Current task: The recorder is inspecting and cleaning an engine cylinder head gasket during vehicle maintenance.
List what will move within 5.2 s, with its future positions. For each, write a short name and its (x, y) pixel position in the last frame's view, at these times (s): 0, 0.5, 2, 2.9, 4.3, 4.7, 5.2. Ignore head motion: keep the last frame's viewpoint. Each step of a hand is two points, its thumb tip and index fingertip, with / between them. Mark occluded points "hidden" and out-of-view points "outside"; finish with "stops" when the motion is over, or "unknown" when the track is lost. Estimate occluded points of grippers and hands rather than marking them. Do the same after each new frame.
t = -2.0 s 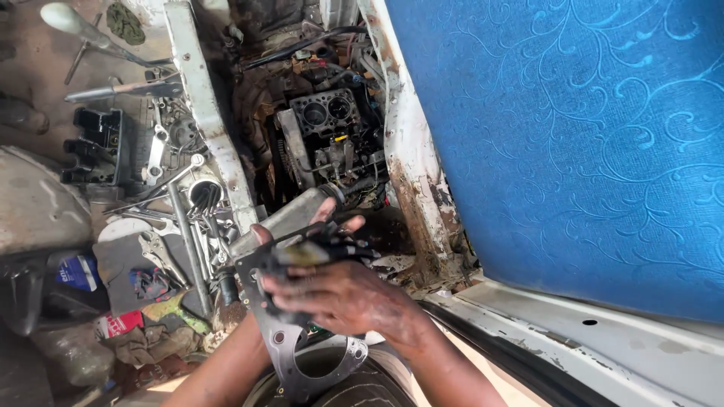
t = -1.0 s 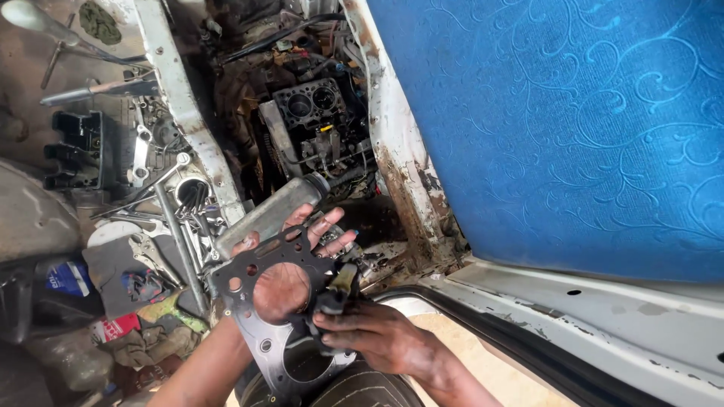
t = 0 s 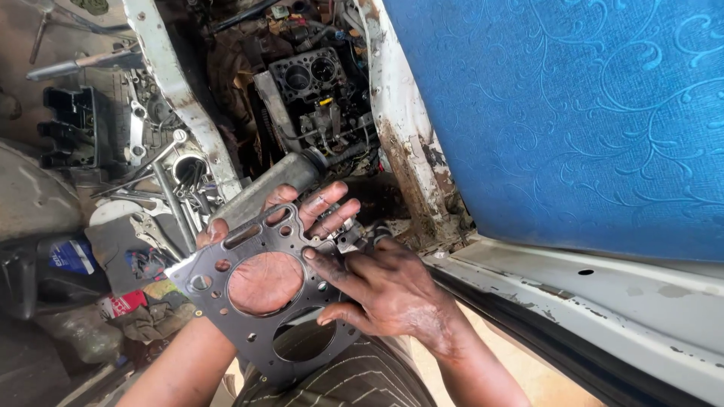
metal cylinder head gasket: (277, 302) (282, 293) (278, 303) (272, 300) (265, 293) (297, 233) (329, 208)
dark striped cloth rag: (371, 240) (368, 267) (345, 278) (376, 271) (369, 258) (369, 276) (379, 271)
left hand: (213, 225)/(290, 198) (213, 214)/(284, 189) (203, 227)/(268, 200) (201, 219)/(262, 199) (180, 225)/(241, 192) (223, 202)/(271, 203) (253, 220)/(274, 217)
right hand: (321, 322)/(310, 252) (367, 343)/(348, 299) (339, 320)/(316, 319) (355, 340)/(347, 321) (346, 307)/(334, 307) (378, 273)/(374, 264) (396, 246)/(390, 245)

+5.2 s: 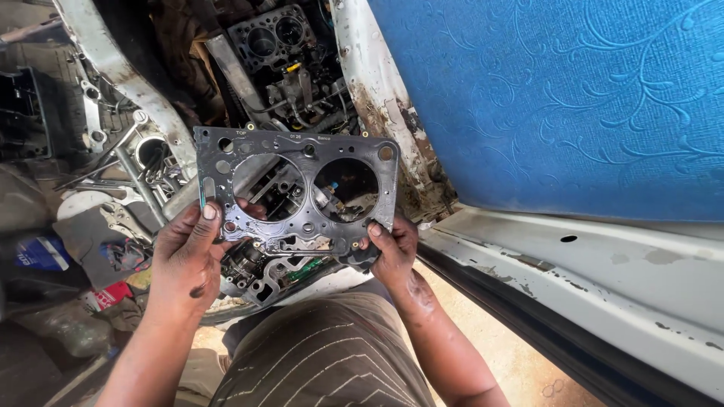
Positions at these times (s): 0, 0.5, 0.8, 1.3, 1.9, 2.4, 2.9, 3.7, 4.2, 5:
metal cylinder head gasket: (300, 192) (305, 191) (312, 149) (315, 142) (304, 181) (316, 225) (320, 254) (312, 241) (267, 229) (326, 325)
dark striped cloth rag: (360, 256) (357, 261) (316, 259) (218, 219) (240, 227) (170, 225) (268, 225) hidden hidden (382, 257)
left hand: (213, 209)/(239, 206) (199, 207)/(243, 200) (311, 272)/(299, 218) (218, 241)/(226, 212) (268, 231)/(269, 225) (183, 222)/(187, 210) (253, 251)/(233, 202) unknown
right hand: (376, 228)/(370, 228) (368, 227)/(354, 218) (348, 226)/(339, 207) (335, 221)/(335, 209) (312, 249)/(311, 243) (333, 284)/(328, 277) (323, 318)/(314, 305) (318, 313)/(310, 293) (301, 311)/(288, 300) (399, 261)/(387, 246)

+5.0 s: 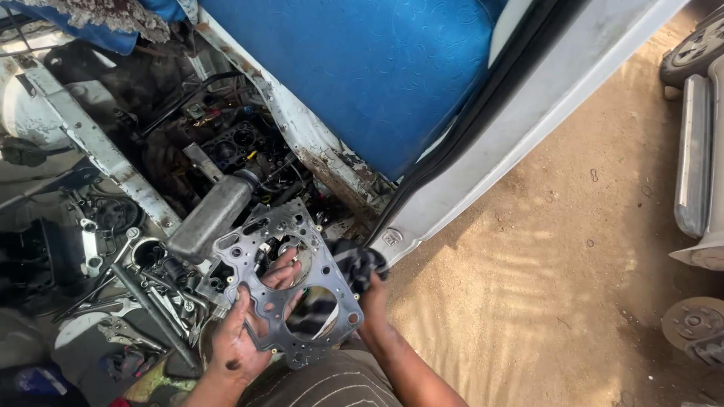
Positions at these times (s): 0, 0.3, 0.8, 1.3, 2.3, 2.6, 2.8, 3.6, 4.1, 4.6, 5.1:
metal cylinder head gasket: (292, 285) (273, 278) (281, 304) (280, 306) (274, 300) (275, 295) (237, 281) (265, 256) (309, 202) (315, 208) (306, 206)
dark striped cloth rag: (351, 269) (381, 259) (274, 244) (278, 237) (304, 228) (314, 240) (328, 256) (305, 276) (283, 279) (286, 251) (248, 256)
left hand: (237, 284)/(283, 268) (225, 287)/(277, 267) (258, 324)/(266, 313) (261, 318)/(276, 299) (257, 322)/(278, 315) (252, 324)/(273, 316) (221, 308)/(245, 299) (228, 272)/(264, 263) (225, 282)/(240, 273) (271, 277)/(287, 263) (251, 251)/(260, 254)
right hand: (365, 268)/(352, 258) (388, 269)/(395, 252) (284, 290)/(261, 260) (287, 263)/(263, 252) (280, 248)/(315, 195) (305, 225)/(295, 207) (338, 235)/(320, 223) (304, 287)/(302, 266) (326, 260)/(319, 233) (300, 274)/(298, 244) (298, 262)/(290, 246)

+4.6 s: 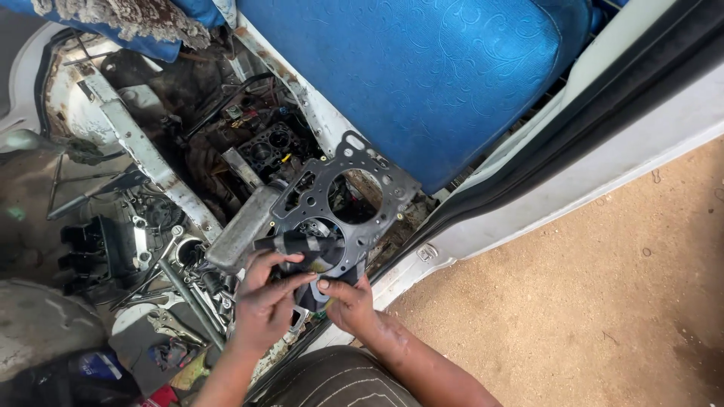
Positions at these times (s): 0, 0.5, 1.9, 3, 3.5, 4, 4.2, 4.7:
metal cylinder head gasket: (337, 215) (328, 212) (318, 222) (328, 250) (318, 290) (309, 316) (312, 314) (307, 308)
dark striped cloth rag: (308, 260) (270, 264) (291, 278) (291, 289) (289, 311) (315, 289) stops
left hand: (293, 287)/(309, 274) (273, 259)/(282, 261) (285, 286)/(273, 269) (282, 290)/(265, 263) (288, 318)/(267, 312) (286, 320)/(284, 312) (294, 322)/(285, 311) (292, 319)/(281, 316)
right hand: (322, 285)/(320, 253) (320, 272)/(311, 254) (317, 267)/(326, 243) (328, 272)/(334, 249) (315, 309)/(320, 288) (313, 312)/(312, 301) (312, 313)/(310, 297) (315, 324)/(307, 295)

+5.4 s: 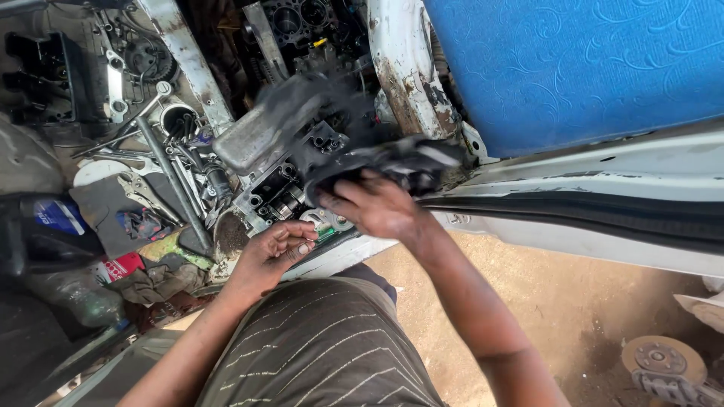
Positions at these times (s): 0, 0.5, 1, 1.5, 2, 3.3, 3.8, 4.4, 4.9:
metal cylinder head gasket: (322, 130) (306, 160) (295, 198) (311, 202) (331, 223) (337, 169) (302, 188) (342, 179) (296, 188)
dark striped cloth rag: (396, 167) (353, 166) (366, 207) (324, 246) (290, 196) (126, 195) (323, 186) (249, 268) (321, 250)
left hand: (307, 249)/(313, 230) (295, 252)/(301, 233) (301, 248)/(304, 220) (313, 259)/(314, 241) (258, 213)/(263, 193) (107, 200)/(91, 196) (329, 213)/(327, 172) (260, 245)/(258, 224) (296, 221)/(331, 187)
right hand: (353, 199)/(327, 199) (337, 197)/(322, 204) (355, 253)/(352, 232) (389, 207)/(382, 180) (387, 224)/(363, 220) (426, 230)/(390, 224) (422, 215)/(370, 219) (465, 212)/(408, 184) (422, 223)/(355, 184)

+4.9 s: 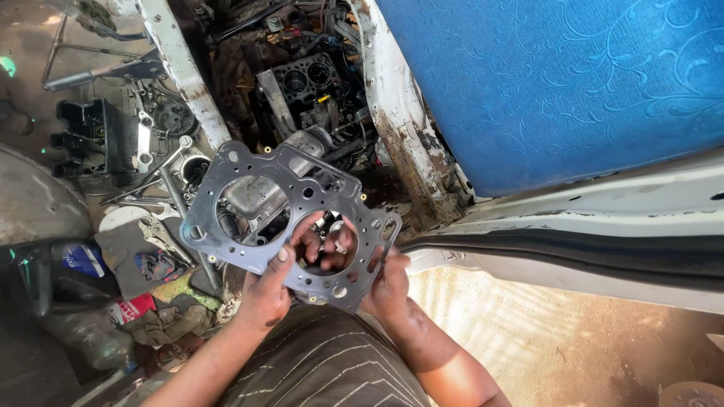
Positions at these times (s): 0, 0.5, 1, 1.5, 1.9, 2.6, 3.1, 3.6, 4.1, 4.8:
metal cylinder head gasket: (291, 224) (267, 208) (280, 197) (279, 188) (278, 198) (243, 220) (250, 250) (255, 265) (262, 254) (277, 261)
dark striped cloth rag: (318, 282) (372, 268) (280, 265) (244, 312) (274, 298) (258, 290) (410, 274) (313, 273) (299, 230) (274, 230)
left hand: (289, 253)/(323, 222) (271, 230)/(298, 195) (234, 223)/(276, 170) (243, 206)/(268, 149) (225, 220)/(266, 158) (175, 244)/(241, 182) (165, 268)/(232, 203) (181, 252)/(247, 216) (215, 270)/(261, 202) (268, 287)/(272, 241)
right hand: (405, 253)/(346, 219) (366, 285)/(368, 247) (298, 280)/(271, 237) (283, 311)/(232, 299) (295, 312)/(264, 298) (266, 317)/(239, 282) (406, 269)/(419, 256) (321, 315)/(302, 289) (320, 267)/(297, 210) (266, 296)/(217, 290)

